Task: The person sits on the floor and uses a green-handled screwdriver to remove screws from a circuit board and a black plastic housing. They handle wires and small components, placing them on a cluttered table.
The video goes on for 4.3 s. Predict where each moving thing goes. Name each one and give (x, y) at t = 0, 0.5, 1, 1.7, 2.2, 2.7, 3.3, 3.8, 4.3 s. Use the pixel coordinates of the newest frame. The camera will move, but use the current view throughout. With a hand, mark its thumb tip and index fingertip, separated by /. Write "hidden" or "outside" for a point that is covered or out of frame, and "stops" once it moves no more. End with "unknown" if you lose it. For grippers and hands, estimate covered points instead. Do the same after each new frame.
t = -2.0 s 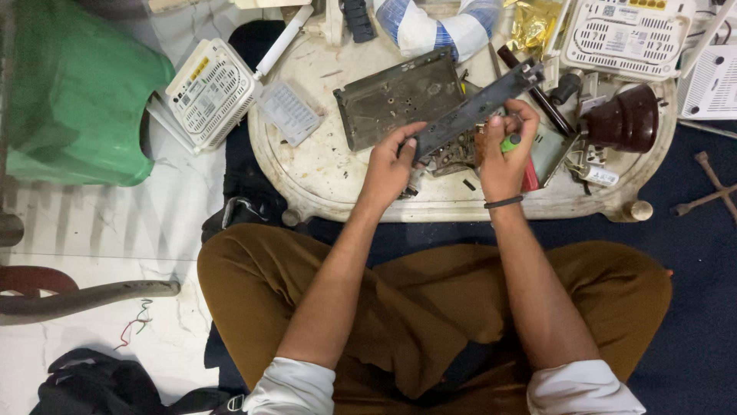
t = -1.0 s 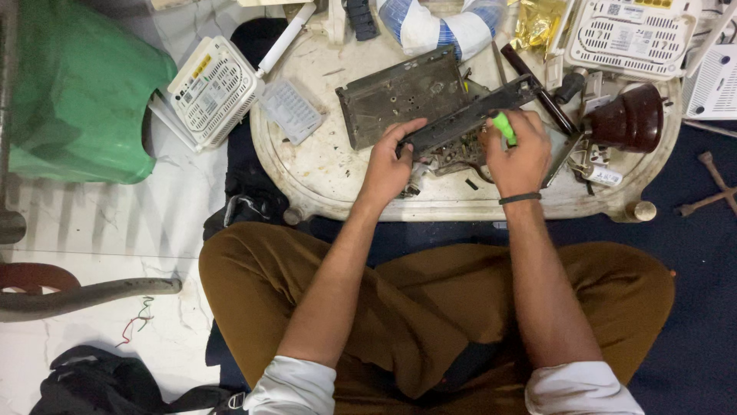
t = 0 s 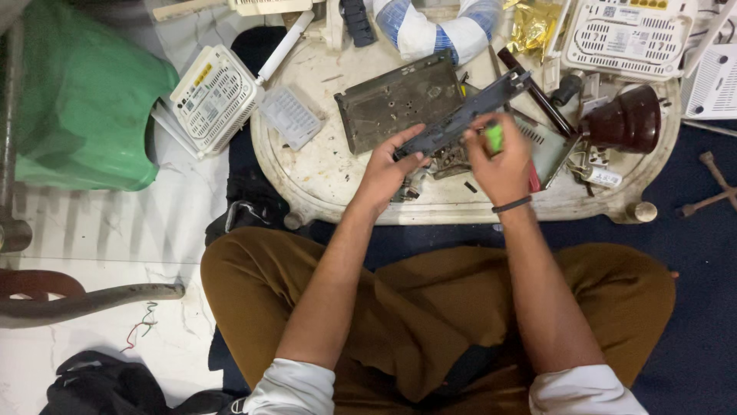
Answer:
long black plastic housing panel: (464, 116) (480, 115) (475, 111) (475, 100) (482, 95) (482, 92) (483, 95) stops
green-handled screwdriver: (494, 137) (445, 157) (455, 146) (491, 135) (497, 144) (501, 138) (501, 140) (504, 138) (510, 136)
left hand: (420, 158)/(423, 128) (431, 176)/(438, 123) (433, 169)/(435, 123) (430, 169)/(431, 117) stops
right hand: (467, 135)/(476, 125) (425, 157)/(434, 146) (433, 154)/(441, 145) (451, 142)/(455, 131) (449, 143)/(452, 131) (455, 140)/(459, 130) (457, 141)/(463, 128) (467, 129)/(476, 117) (473, 127)/(483, 115)

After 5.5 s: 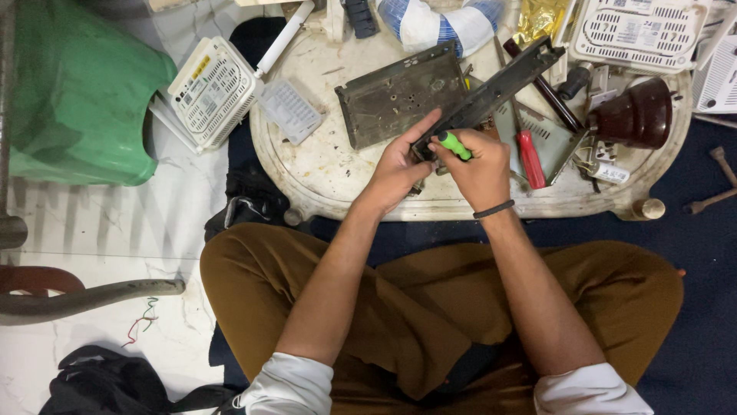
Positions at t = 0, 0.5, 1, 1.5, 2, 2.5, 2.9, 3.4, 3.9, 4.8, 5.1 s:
long black plastic housing panel: (488, 99) (489, 104) (489, 102) (488, 103) (490, 102) (488, 104) (484, 103) (489, 105) (491, 112) stops
green-handled screwdriver: (455, 145) (450, 144) (446, 145) (442, 146) (439, 147) (447, 143) (446, 144) (449, 142) (442, 144) (453, 138) (450, 142)
left hand: (433, 170)/(438, 112) (434, 174)/(441, 115) (436, 172)/(441, 114) (435, 172)/(440, 115) (435, 173)/(442, 117) (435, 174)/(440, 118) (435, 170)/(440, 113) (437, 170)/(440, 117) (438, 174)/(446, 125) stops

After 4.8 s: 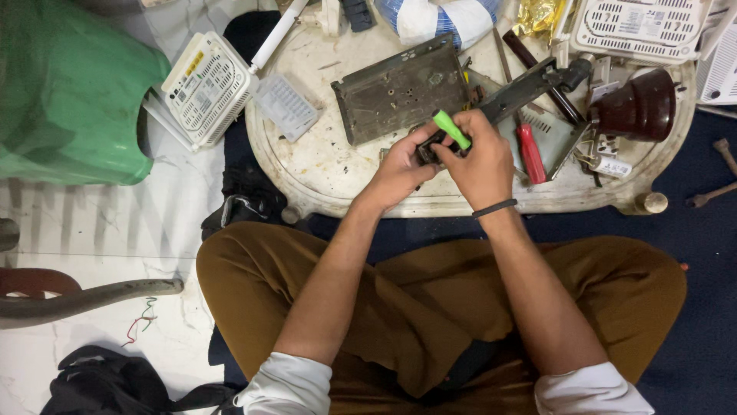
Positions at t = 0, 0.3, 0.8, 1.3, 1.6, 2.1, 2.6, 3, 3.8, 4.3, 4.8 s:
long black plastic housing panel: (494, 108) (492, 109) (491, 108) (484, 96) (483, 93) (486, 90) (477, 93) (483, 92) (486, 96) (488, 96) (494, 98)
green-handled screwdriver: (453, 131) (449, 136) (441, 142) (459, 131) (453, 158) (463, 151) (441, 151) (452, 140) (500, 109) (486, 119) (486, 118)
left hand: (437, 170)/(445, 121) (438, 171)/(445, 121) (438, 169)/(442, 123) (433, 164)/(436, 112) (431, 165)/(436, 110) (432, 167)/(434, 108) (435, 170)/(435, 104) (431, 166)/(435, 107) (428, 163)/(435, 111) stops
right hand: (435, 145)/(455, 124) (436, 147)/(446, 136) (434, 146)/(439, 135) (455, 137)/(454, 124) (449, 158)/(433, 134) (451, 152)/(440, 134) (434, 153)/(438, 144) (432, 148)/(440, 141) (474, 114)/(470, 108) (458, 126)/(456, 110) (463, 122)/(462, 112)

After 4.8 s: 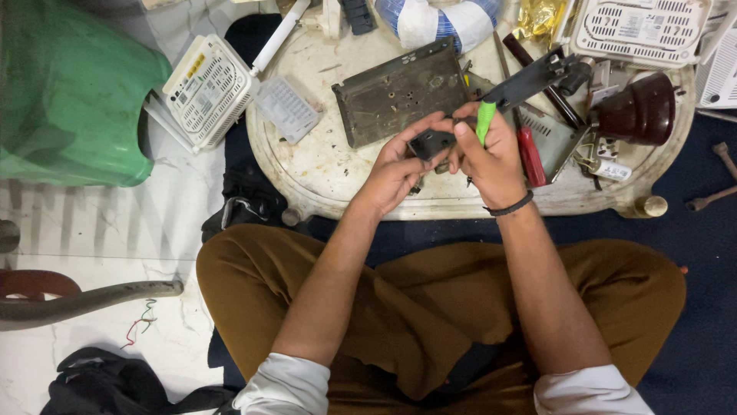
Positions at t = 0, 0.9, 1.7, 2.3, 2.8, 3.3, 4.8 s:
long black plastic housing panel: (493, 101) (492, 103) (491, 108) (494, 120) (496, 130) stops
green-handled screwdriver: (485, 121) (482, 117) (475, 126) (442, 147) stops
left hand: (428, 168)/(439, 116) (431, 168)/(440, 118) (432, 168)/(440, 118) (433, 172)/(443, 125) stops
right hand: (461, 125)/(461, 116) (461, 128)/(461, 112) (449, 133)/(450, 124) (436, 149)/(436, 131) (437, 158)/(431, 143) stops

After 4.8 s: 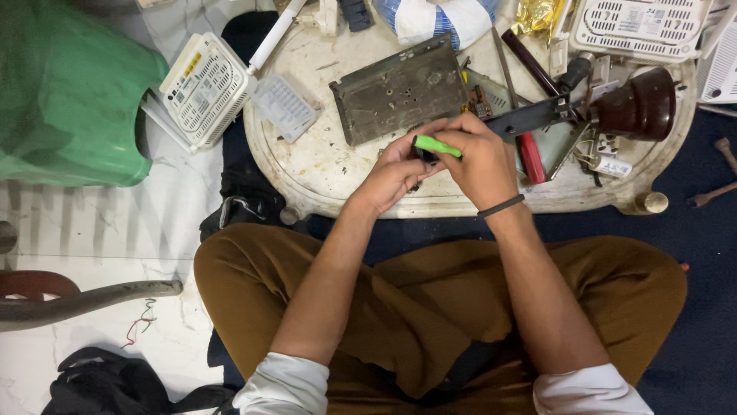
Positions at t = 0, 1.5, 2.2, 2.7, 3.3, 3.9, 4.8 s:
long black plastic housing panel: (499, 127) (494, 112) (484, 110) (474, 96) (468, 116) (433, 132) (430, 128)
green-handled screwdriver: (438, 146) (461, 135) (476, 147) (489, 118) (489, 127) (471, 156) (471, 177)
left hand: (427, 170)/(440, 123) (421, 168)/(436, 117) (416, 166)/(430, 112) (409, 161)/(421, 110) (399, 151)/(420, 124) (410, 161)/(416, 142) (410, 166)/(410, 144)
right hand: (434, 150)/(430, 134) (449, 136)/(448, 120) (468, 141)/(456, 112) (468, 119)/(472, 123) (466, 131)/(472, 142) (453, 160)/(445, 150) (454, 182)/(446, 172)

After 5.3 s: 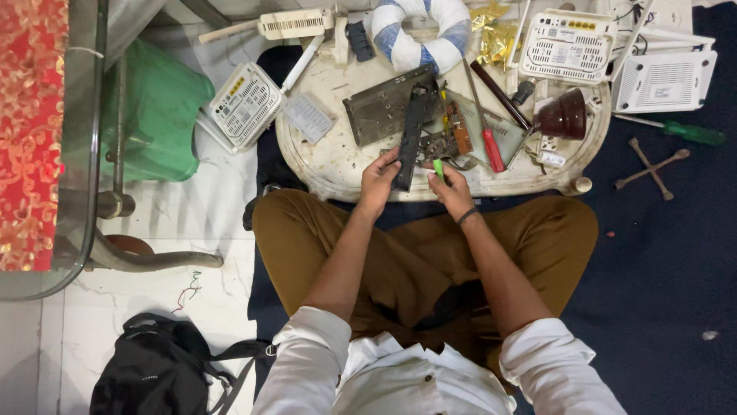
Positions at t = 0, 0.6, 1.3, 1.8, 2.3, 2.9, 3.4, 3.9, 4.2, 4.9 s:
long black plastic housing panel: (411, 136) (418, 140) (420, 144) (425, 142) (428, 144) (391, 114) (396, 102) stops
left hand: (398, 164)/(399, 149) (406, 168)/(405, 153) (406, 169)/(406, 156) (431, 191)/(410, 152) (419, 188)/(409, 155) (388, 160)/(374, 132) (385, 146)/(375, 116) (386, 149)/(375, 121) (383, 149)/(371, 122) (384, 148)/(356, 119)

